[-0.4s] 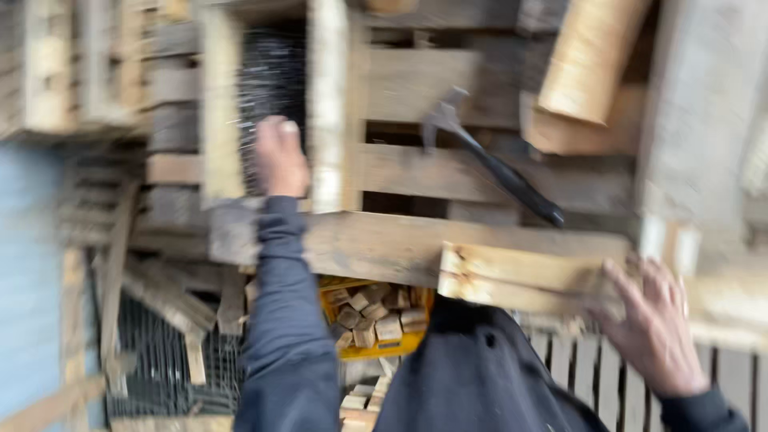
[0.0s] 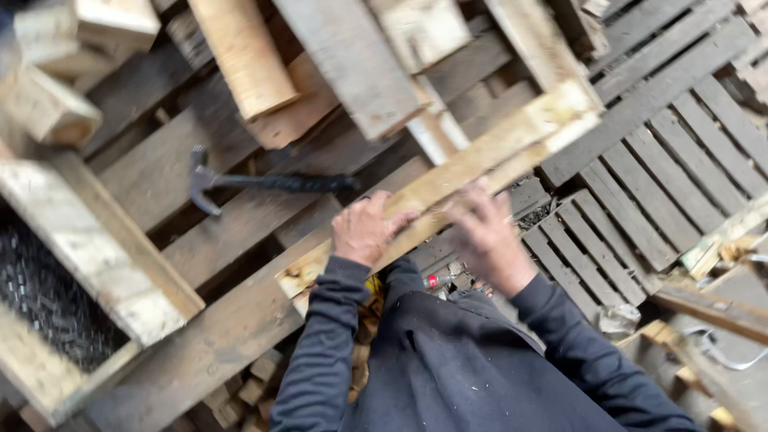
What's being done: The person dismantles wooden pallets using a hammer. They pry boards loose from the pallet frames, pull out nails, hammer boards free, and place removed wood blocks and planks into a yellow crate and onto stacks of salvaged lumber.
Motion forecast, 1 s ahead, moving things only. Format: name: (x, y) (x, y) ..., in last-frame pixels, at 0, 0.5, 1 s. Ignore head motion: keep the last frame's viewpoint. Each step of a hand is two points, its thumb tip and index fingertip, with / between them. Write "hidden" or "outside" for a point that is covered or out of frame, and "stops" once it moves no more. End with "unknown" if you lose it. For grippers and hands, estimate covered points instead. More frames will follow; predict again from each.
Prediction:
pale split wooden plank: (442, 192) (554, 287) (597, 354)
left hand: (411, 213)/(386, 199) (507, 300)/(493, 292) (602, 334)/(590, 317)
right hand: (450, 239)/(448, 211) (545, 359)/(517, 341) (567, 356)/(550, 334)

